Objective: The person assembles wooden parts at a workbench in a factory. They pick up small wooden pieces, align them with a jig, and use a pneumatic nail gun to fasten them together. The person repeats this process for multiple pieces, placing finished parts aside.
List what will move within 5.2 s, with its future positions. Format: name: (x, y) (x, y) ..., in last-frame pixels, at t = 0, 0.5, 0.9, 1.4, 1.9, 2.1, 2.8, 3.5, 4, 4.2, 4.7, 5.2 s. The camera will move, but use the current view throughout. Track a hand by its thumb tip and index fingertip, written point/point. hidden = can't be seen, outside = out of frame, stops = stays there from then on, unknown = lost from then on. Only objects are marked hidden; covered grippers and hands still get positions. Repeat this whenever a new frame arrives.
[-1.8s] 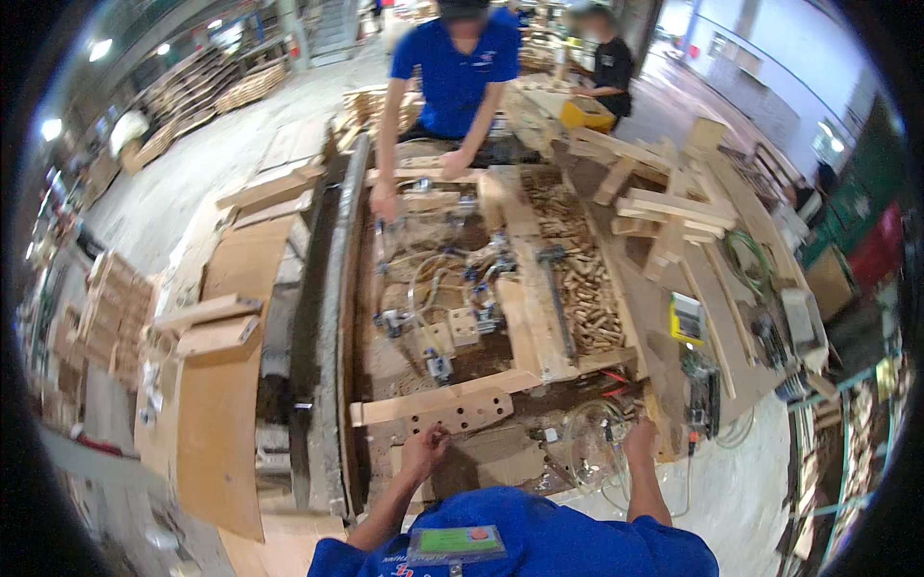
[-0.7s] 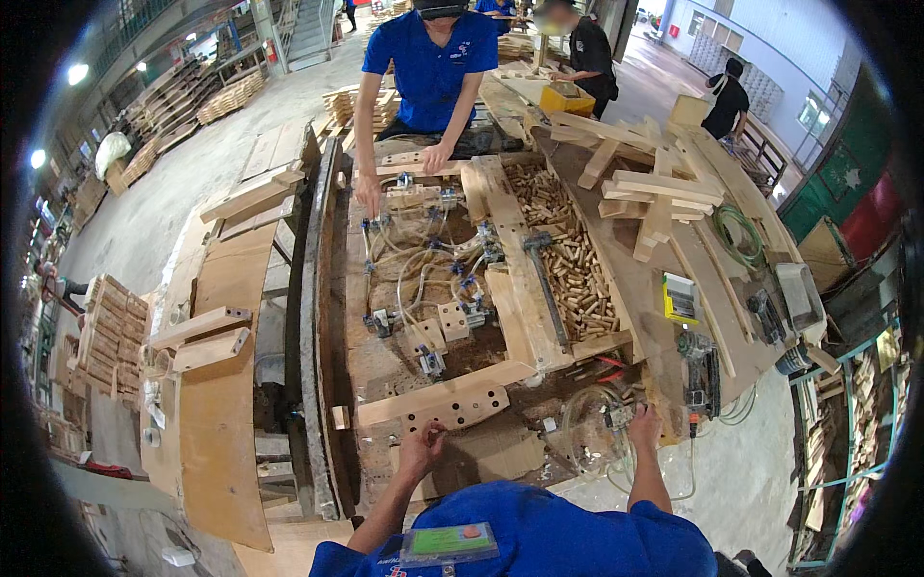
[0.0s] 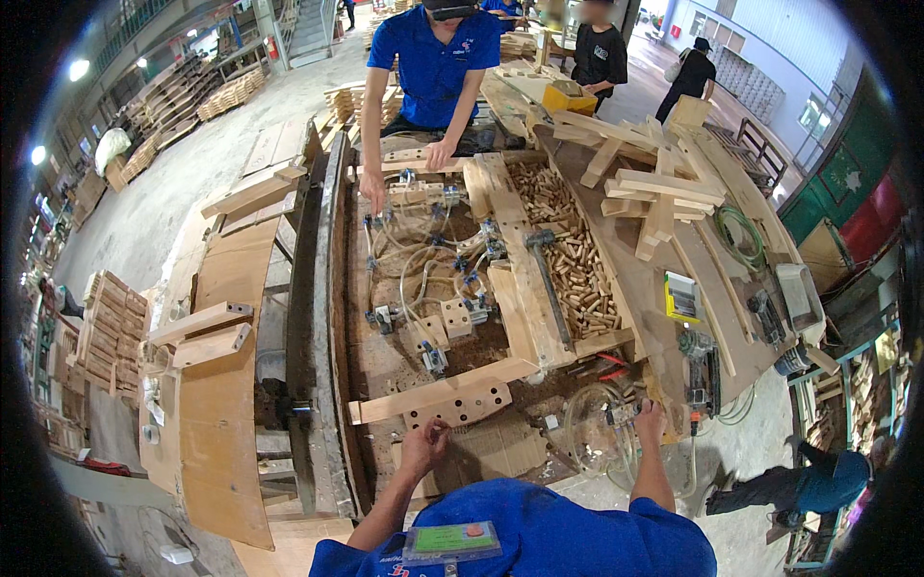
pneumatic nail gun: (700, 372) (700, 372) (704, 367) (669, 379) (560, 380) (558, 374) (552, 371) (551, 372) (563, 375) (589, 373) (644, 367) (684, 361)
left hand: (449, 431)/(445, 424) (448, 433)/(442, 423) (441, 431)/(436, 422) (493, 436)/(490, 430) (558, 414)/(548, 410) (553, 410)/(546, 406) (550, 406)/(542, 400) (552, 406)/(543, 404) (550, 405)/(547, 401) (500, 364)/(494, 355) (399, 321)/(395, 317) (391, 332)/(387, 319)
right hand: (645, 398)/(651, 403) (683, 374)/(691, 377) (683, 355)/(701, 356) (679, 363)/(668, 376) (583, 362)/(560, 380) (575, 354)/(550, 372) (567, 352)/(544, 373) (566, 351)/(540, 372) (583, 352)/(567, 366) (644, 354)/(646, 353) (678, 361)/(703, 337) (614, 420)/(638, 397)

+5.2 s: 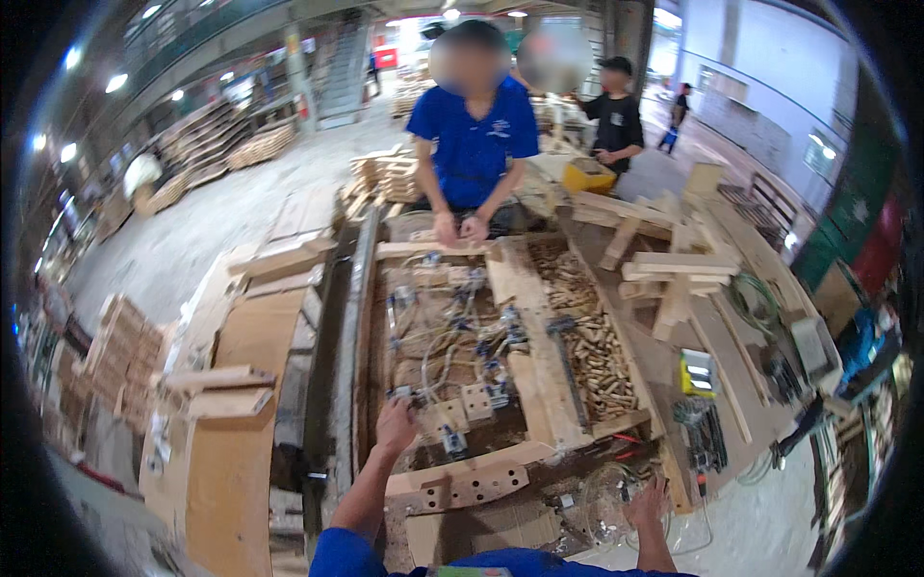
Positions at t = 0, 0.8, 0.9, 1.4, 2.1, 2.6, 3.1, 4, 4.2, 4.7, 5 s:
L-shaped wooden assembly: (484, 463) (489, 463) (487, 463) (501, 457) (583, 326) (692, 249) hidden hidden (684, 267) stops
left hand: (414, 410)/(411, 398) (428, 467)/(420, 467) (429, 470)/(419, 468) (450, 471)/(430, 468) (512, 412)/(523, 429) (506, 404)/(507, 401) (419, 449)/(417, 445) (244, 411)/(236, 383) (248, 426)/(235, 380) (235, 379)/(230, 376) (235, 391)/(223, 383)
right hand: (630, 497)/(655, 474) (645, 485)/(659, 480) (644, 484)/(657, 478) (638, 483)/(654, 476) (512, 493)/(519, 451) (680, 339)/(701, 328) (674, 283)/(681, 279) (689, 374)/(690, 367) (649, 439)/(653, 436) (624, 488)/(623, 490) (609, 489)/(615, 488)

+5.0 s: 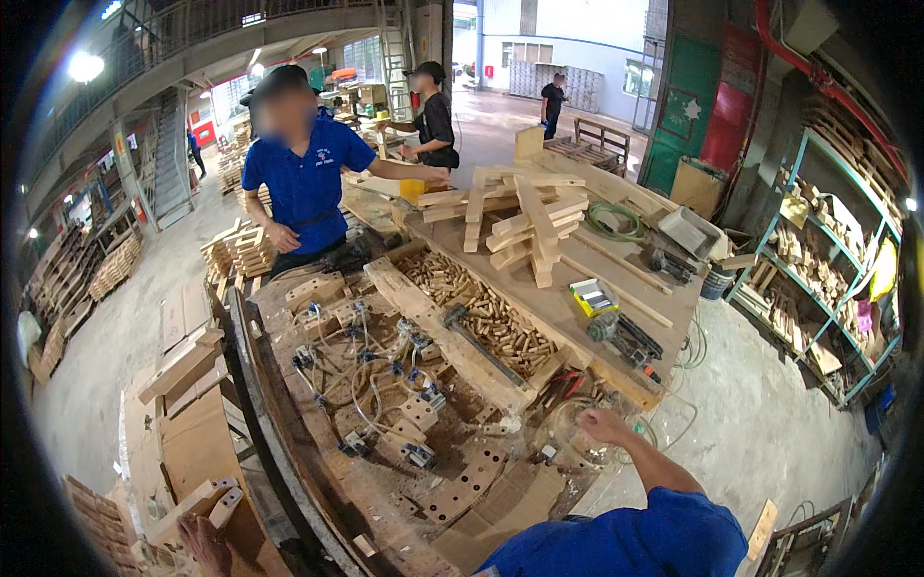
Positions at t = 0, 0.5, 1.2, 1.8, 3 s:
pair of wooden pieces with drilled ends: (199, 515) (202, 509) (471, 543) (496, 538) (499, 535)
left hand: (211, 518)/(197, 517) (217, 516)/(189, 485) (500, 542)/(468, 540) (509, 528)/(494, 516) (515, 531)/(495, 510)
right hand: (575, 421)/(579, 418) (576, 423)/(579, 419) (536, 350)/(535, 352) (532, 359)/(524, 350) (527, 478)/(526, 472)

